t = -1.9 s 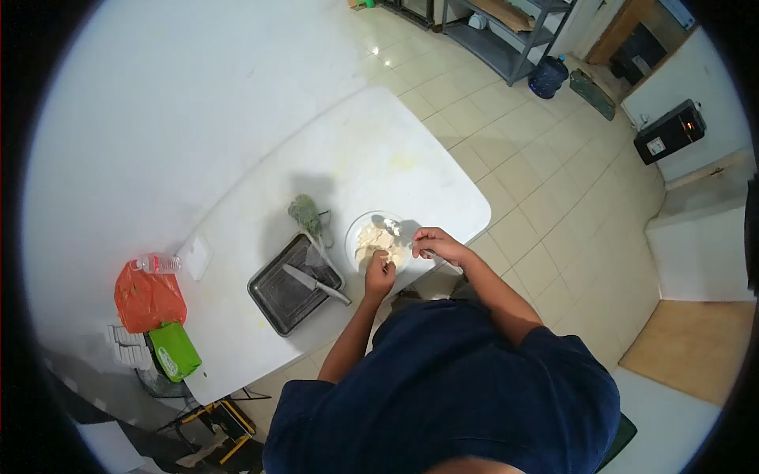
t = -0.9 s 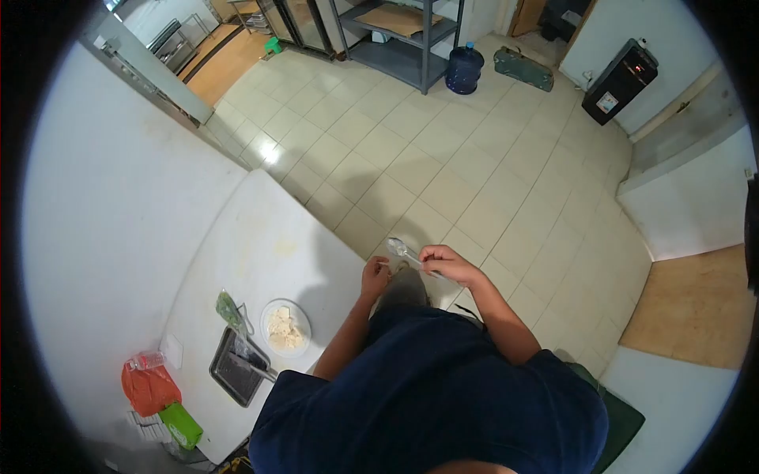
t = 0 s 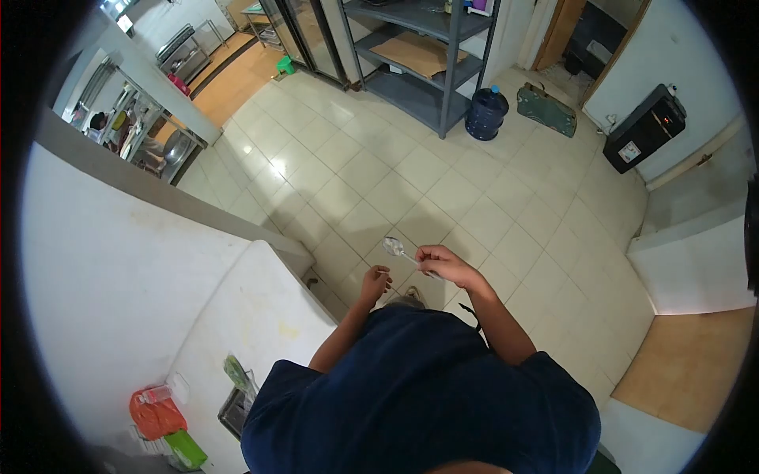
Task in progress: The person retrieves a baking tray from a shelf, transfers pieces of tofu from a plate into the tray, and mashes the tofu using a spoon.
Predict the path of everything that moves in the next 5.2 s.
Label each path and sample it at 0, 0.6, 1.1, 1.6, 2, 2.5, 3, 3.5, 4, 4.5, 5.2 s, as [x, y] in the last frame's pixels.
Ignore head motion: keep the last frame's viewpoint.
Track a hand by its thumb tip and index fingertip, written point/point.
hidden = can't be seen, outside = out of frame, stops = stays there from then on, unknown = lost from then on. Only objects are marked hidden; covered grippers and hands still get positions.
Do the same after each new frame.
metal spoon: [394, 246] [421, 228] [464, 180] [424, 154] [380, 109] [364, 67] [368, 35] [373, 15] [377, 14] [376, 17] [364, 57]
large black baking tray: hidden hidden [387, 1] [387, 1] [387, 1] [387, 1] [387, 1] [387, 1] [374, 6] [364, 15] [364, 53]
left hand: [385, 275]/[388, 271] [405, 271]/[407, 269] [442, 226]/[443, 223] [412, 206]/[412, 204] [385, 158]/[385, 159] [383, 125]/[384, 126] [375, 69]/[378, 70] [367, 11]/[365, 16] [368, 19]/[368, 21] [351, 40]/[349, 39] [361, 83]/[347, 84]
right hand: [418, 267]/[420, 268] [443, 251]/[445, 251] [489, 198]/[490, 198] [450, 166]/[452, 164] [406, 115]/[408, 114] [387, 68]/[389, 67] [385, 37]/[388, 37] [384, 20]/[385, 20] [386, 17]/[386, 18] [388, 21]/[388, 21] [379, 57]/[382, 57]

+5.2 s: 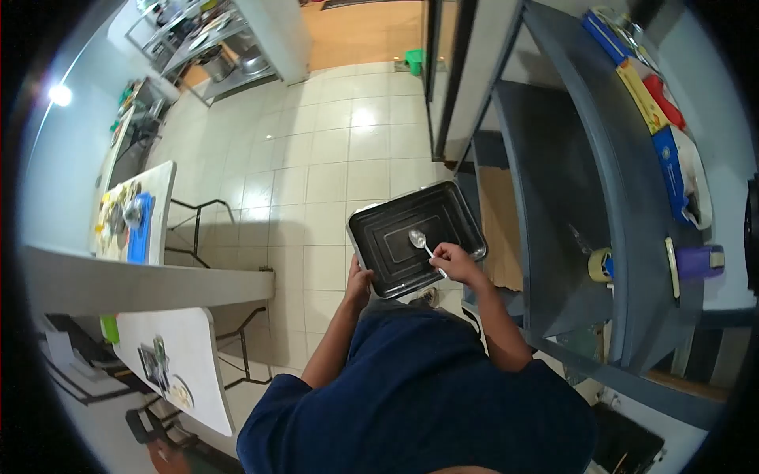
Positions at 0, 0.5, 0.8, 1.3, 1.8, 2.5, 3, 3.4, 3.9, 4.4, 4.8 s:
metal spoon: [417, 238] [358, 263] [321, 288] [296, 343] [275, 409] [246, 443] [234, 446] [214, 422] [213, 399] [217, 392] [219, 396]
large black baking tray: [416, 239] [356, 267] [322, 293] [305, 338] [286, 396] [248, 441] [235, 455] [215, 433] [210, 407] [214, 397] [214, 398]
left hand: [374, 275]/[368, 248] [324, 300]/[316, 271] [295, 323]/[292, 297] [280, 360]/[276, 334] [275, 421]/[268, 402] [262, 465]/[253, 453] outside/[244, 465] [224, 456]/[218, 445] [199, 417]/[199, 411] [200, 400]/[201, 395] [197, 397]/[197, 392]
right hand: [431, 262]/[436, 262] [374, 291]/[380, 277] [335, 321]/[337, 308] [305, 371]/[305, 364] [294, 430]/[295, 428] [255, 441]/[252, 439] [237, 442]/[236, 441] [219, 420]/[219, 418] [222, 404]/[223, 401] [225, 403]/[227, 401] [227, 409]/[228, 407]

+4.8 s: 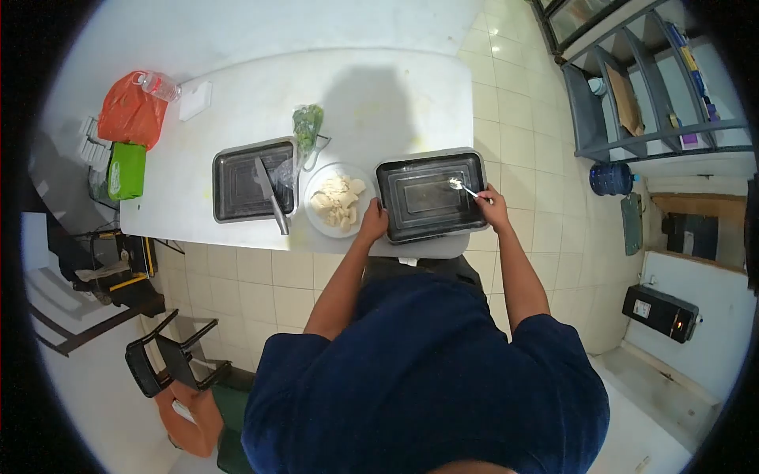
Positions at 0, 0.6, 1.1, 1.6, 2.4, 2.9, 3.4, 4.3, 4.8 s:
metal spoon: [457, 184] [438, 182] [434, 164] [412, 171] [372, 181] [376, 184] [377, 187] [389, 184] [384, 188]
large black baking tray: [433, 196] [415, 188] [412, 175] [408, 161] [408, 161] [408, 161] [408, 161] [404, 160] [400, 161]
white plate: [339, 200] [339, 200] [339, 200] [339, 200] [339, 200] [327, 194] [326, 201] [328, 208] [320, 209]
pile of tofu pieces: [338, 200] [338, 200] [338, 200] [338, 200] [338, 200] [323, 197] [324, 203] [328, 209] [318, 212]
left hand: [385, 210]/[380, 203] [366, 204]/[360, 196] [364, 191]/[361, 187] [364, 198]/[355, 191] [315, 225]/[314, 226] [311, 222]/[306, 220] [310, 227]/[308, 223] [316, 238]/[308, 218] [305, 242]/[297, 221]
right hand: [476, 199]/[476, 196] [459, 196]/[458, 192] [458, 179]/[456, 174] [432, 191]/[433, 187] [390, 203]/[391, 201] [396, 203]/[396, 201] [396, 205]/[396, 204] [406, 205]/[405, 206] [402, 209]/[400, 209]

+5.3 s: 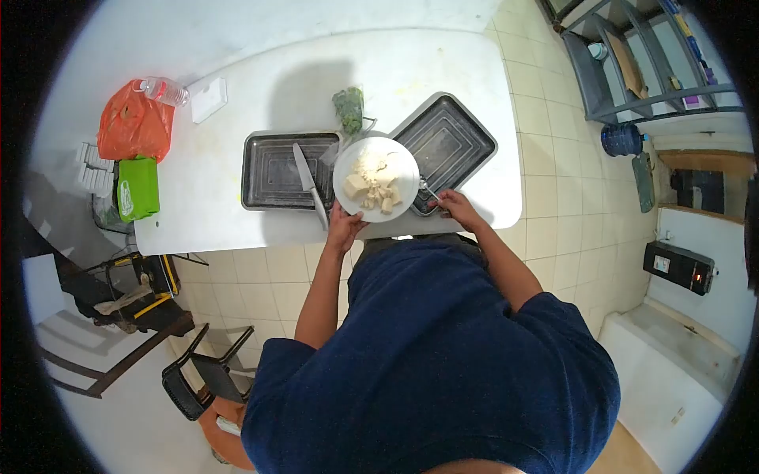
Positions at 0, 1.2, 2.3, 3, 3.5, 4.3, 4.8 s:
metal spoon: [423, 185] [446, 164] [421, 158] [449, 161] [452, 157] [429, 134] [429, 153]
white plate: [376, 179] [388, 181] [392, 177] [403, 163] [419, 154] [426, 153] [428, 153]
pile of tofu pieces: [372, 182] [384, 184] [388, 182] [399, 165] [415, 159] [425, 160] [426, 170]
left hand: [361, 214]/[348, 191] [369, 212]/[358, 190] [366, 200]/[359, 179] [372, 161]/[371, 151] [392, 143]/[394, 135] [404, 137]/[409, 129] [404, 134]/[409, 127]
right hand: [440, 202]/[438, 200] [465, 185]/[464, 185] [458, 174]/[459, 171] [468, 181]/[470, 181] [472, 183]/[472, 182] [462, 155]/[460, 152] [461, 173]/[459, 169]

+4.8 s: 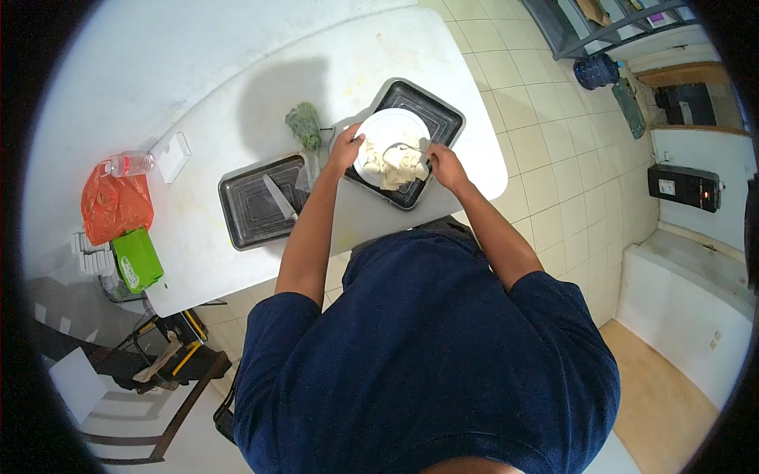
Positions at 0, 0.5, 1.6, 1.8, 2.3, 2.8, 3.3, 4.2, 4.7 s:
metal spoon: [395, 147] [395, 130] [394, 126] [414, 130] [412, 150] [396, 160] [368, 139] [367, 158] [389, 172]
pile of tofu pieces: [396, 165] [398, 166] [401, 169] [401, 171] [401, 175] [399, 178] stops
right hand: [433, 157]/[430, 154] [431, 147]/[431, 144] [441, 131]/[433, 126] [454, 141]/[446, 133] [451, 163]/[447, 159] [433, 166]/[426, 158] [416, 153]/[412, 146] [407, 163]/[395, 152] [427, 177]/[421, 170]

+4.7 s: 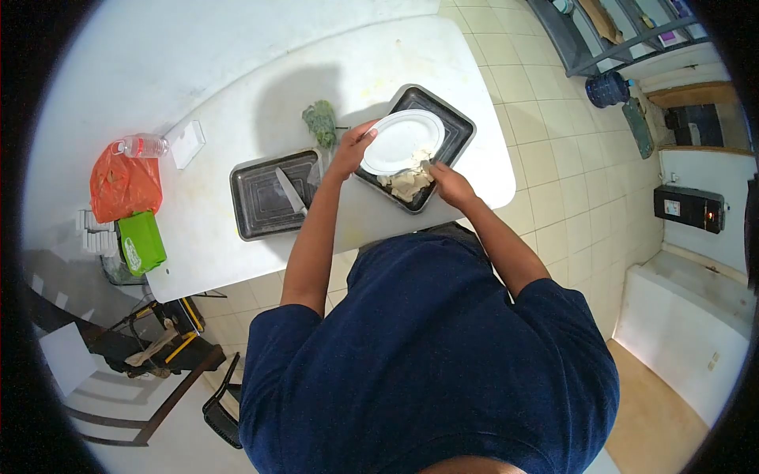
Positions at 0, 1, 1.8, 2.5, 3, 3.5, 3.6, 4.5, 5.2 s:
metal spoon: [400, 173] [415, 156] [404, 158] [393, 160] [406, 165] [412, 162] [412, 158] [415, 152] [403, 154]
white plate: [402, 142] [398, 142] [399, 139] [402, 139] [396, 139] [392, 140] [389, 141] [377, 139] [378, 138]
left hand: [377, 133]/[382, 124] [371, 131]/[377, 122] [370, 131]/[375, 121] [372, 134]/[376, 122] [366, 134]/[369, 123] [358, 135]/[360, 123] [356, 137]/[358, 125] [342, 138]/[345, 126] [341, 137]/[342, 124]
right hand: [437, 180]/[431, 173] [451, 173]/[447, 165] [439, 169]/[439, 165] [429, 165]/[429, 163] [443, 175]/[444, 174] [445, 174]/[445, 172] [449, 168]/[449, 165] [452, 162]/[450, 158] [443, 161]/[442, 158]

